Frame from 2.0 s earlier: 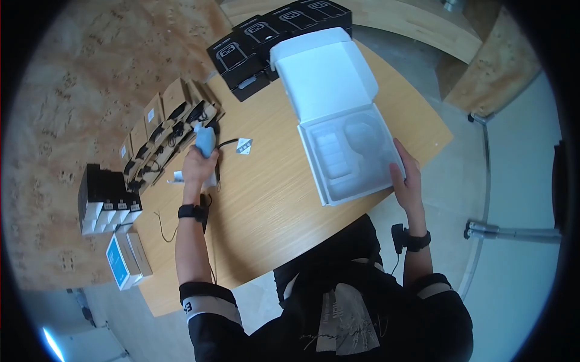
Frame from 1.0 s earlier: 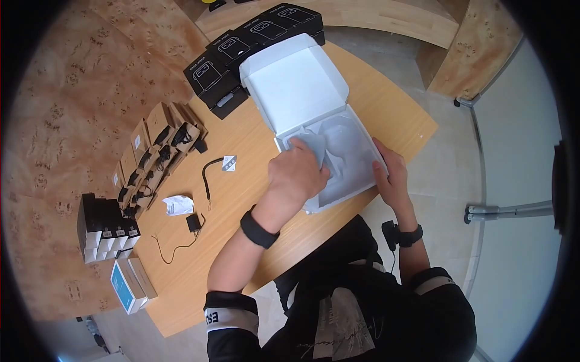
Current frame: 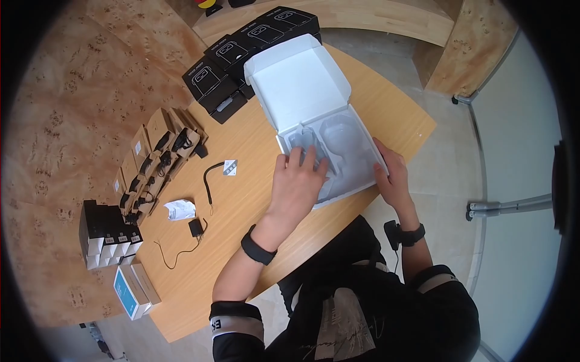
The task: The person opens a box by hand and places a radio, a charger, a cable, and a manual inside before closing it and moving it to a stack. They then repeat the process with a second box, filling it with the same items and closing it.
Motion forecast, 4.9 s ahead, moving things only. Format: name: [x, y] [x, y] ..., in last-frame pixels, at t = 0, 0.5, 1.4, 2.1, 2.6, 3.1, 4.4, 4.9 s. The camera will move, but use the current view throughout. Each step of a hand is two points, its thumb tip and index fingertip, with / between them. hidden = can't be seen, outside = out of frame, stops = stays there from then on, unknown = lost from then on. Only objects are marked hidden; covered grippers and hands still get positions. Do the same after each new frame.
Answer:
white folded paper manual: [180, 210] [180, 210] [180, 210] [180, 210] [180, 210] [180, 210] [175, 206] [210, 169]
black wrist strap: [206, 179] [206, 179] [206, 179] [206, 179] [206, 179] [206, 179] [206, 179] [220, 164]
left hand: [323, 179]/[322, 162] [322, 174]/[312, 153] [322, 171]/[315, 152] [309, 192]/[333, 173] [316, 179]/[329, 169] [319, 174]/[324, 164] [181, 210]/[178, 206] [211, 176]/[199, 168]

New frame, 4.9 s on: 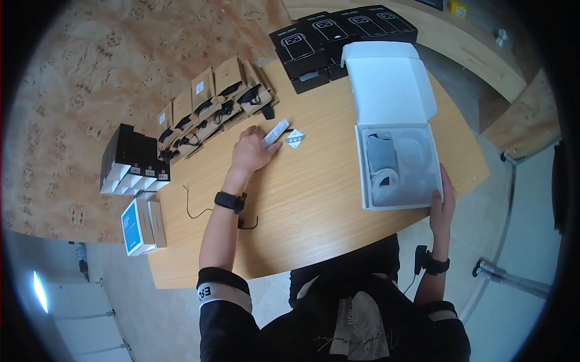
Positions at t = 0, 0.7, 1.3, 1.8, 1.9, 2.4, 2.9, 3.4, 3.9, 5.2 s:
white folded paper manual: [275, 133] [296, 129] [409, 182] [412, 198] [413, 196] [394, 198] [394, 198] [394, 198] [395, 196] [401, 197]
black wrist strap: [288, 131] [315, 137] [437, 184] [418, 182] [419, 183] [412, 183] [413, 183] [407, 187] hidden [418, 182]
left hand: [272, 140]/[262, 128] [312, 151]/[313, 137] [410, 193]/[409, 165] [399, 197]/[403, 194] [399, 196]/[403, 192] [377, 187]/[379, 180] [297, 142]/[296, 136] [294, 145]/[294, 137] [292, 143]/[293, 135] [298, 210]/[306, 197]
right hand: [437, 189]/[442, 166] [437, 190]/[443, 167] [436, 194]/[442, 168] [433, 186]/[435, 179] [434, 187]/[436, 180] [423, 195]/[420, 193] [428, 194]/[424, 190] [422, 196]/[419, 192] [412, 185]/[410, 180] [420, 193]/[416, 186]

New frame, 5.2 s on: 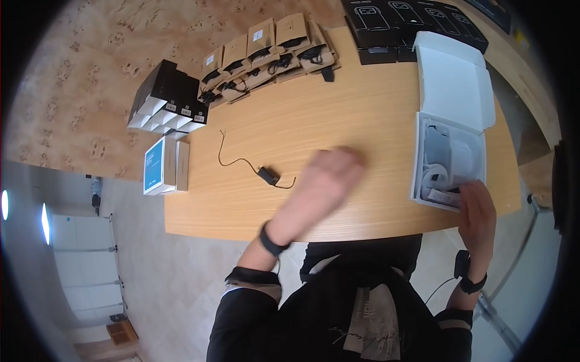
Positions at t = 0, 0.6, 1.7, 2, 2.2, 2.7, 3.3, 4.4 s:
black charger plug: [268, 176] [293, 170] [463, 157] stops
thin black cable: [244, 160] [244, 160] [244, 160] [246, 163] [246, 182] [348, 245] [463, 193] [461, 178]
left hand: [347, 180]/[360, 168] [296, 180]/[297, 162] [261, 173]/[263, 167] [271, 185]/[275, 172] [267, 198]/[273, 192] [380, 203]/[372, 206] [448, 195]/[458, 191] [435, 172]/[441, 172]
right hand: [465, 200]/[464, 191] [471, 215]/[470, 205] [479, 178]/[482, 169] [450, 213]/[451, 207] [429, 230]/[432, 222] [383, 253]/[366, 257] [470, 192]/[468, 184] [479, 188]/[475, 183]

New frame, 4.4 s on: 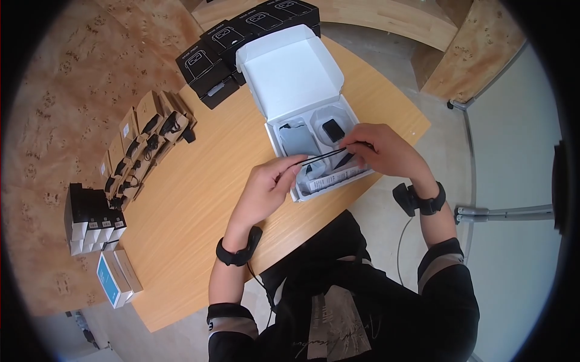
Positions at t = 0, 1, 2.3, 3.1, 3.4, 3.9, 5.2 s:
white box with blue printed lid: [308, 118] [308, 118] [274, 153] [212, 192] [217, 201] [204, 199] [220, 191]
thin black cable: [324, 156] [334, 147] [237, 223] stops
left hand: [297, 168]/[307, 162] [316, 187]/[326, 174] [278, 246]/[280, 232] [215, 245]/[187, 228] [211, 253]/[193, 236] [208, 262]/[192, 242] [194, 250]/[184, 232]
right hand: [353, 149]/[347, 147] [362, 162]/[349, 155] [326, 108]/[331, 91] [217, 167]/[206, 150] [231, 185]/[223, 168] [241, 199]/[236, 185] [220, 166]/[216, 158]

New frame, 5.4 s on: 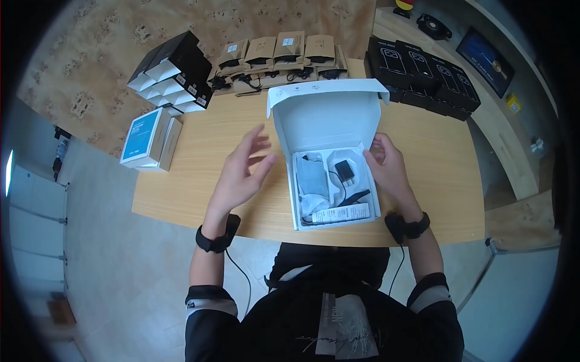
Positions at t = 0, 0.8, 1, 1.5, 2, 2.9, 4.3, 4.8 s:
white box with blue printed lid: [330, 159] [333, 185] [333, 186] [336, 183] [333, 184] stops
left hand: [274, 161]/[270, 137] [306, 186]/[294, 146] [286, 193]/[287, 151] [300, 211]/[302, 175] [307, 224]/[280, 172] [310, 223]/[300, 193] [309, 227]/[289, 192] [307, 224]/[295, 188]
right hand: [366, 151]/[369, 137] [362, 174]/[364, 148] [376, 182]/[376, 155] [381, 187]/[371, 163] [350, 221]/[368, 177] [350, 218]/[373, 180] stops

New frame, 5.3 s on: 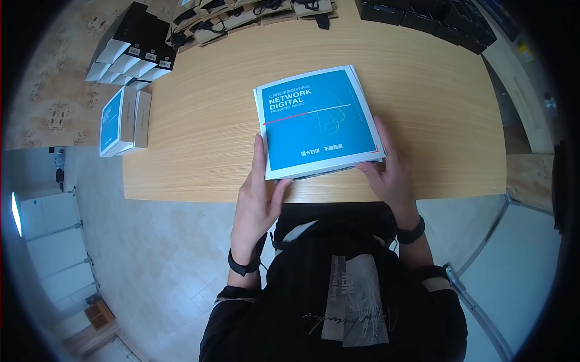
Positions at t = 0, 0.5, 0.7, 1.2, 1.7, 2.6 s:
left hand: [287, 176]/[259, 136] [284, 178]/[277, 147] [281, 181]/[272, 156] [283, 181]/[281, 161] [283, 181]/[277, 167] [278, 179]/[276, 162]
right hand: [355, 161]/[375, 119] [354, 167]/[371, 129] [355, 165]/[370, 130] [370, 157]/[371, 128] [374, 154]/[374, 132] [368, 143]/[373, 118]

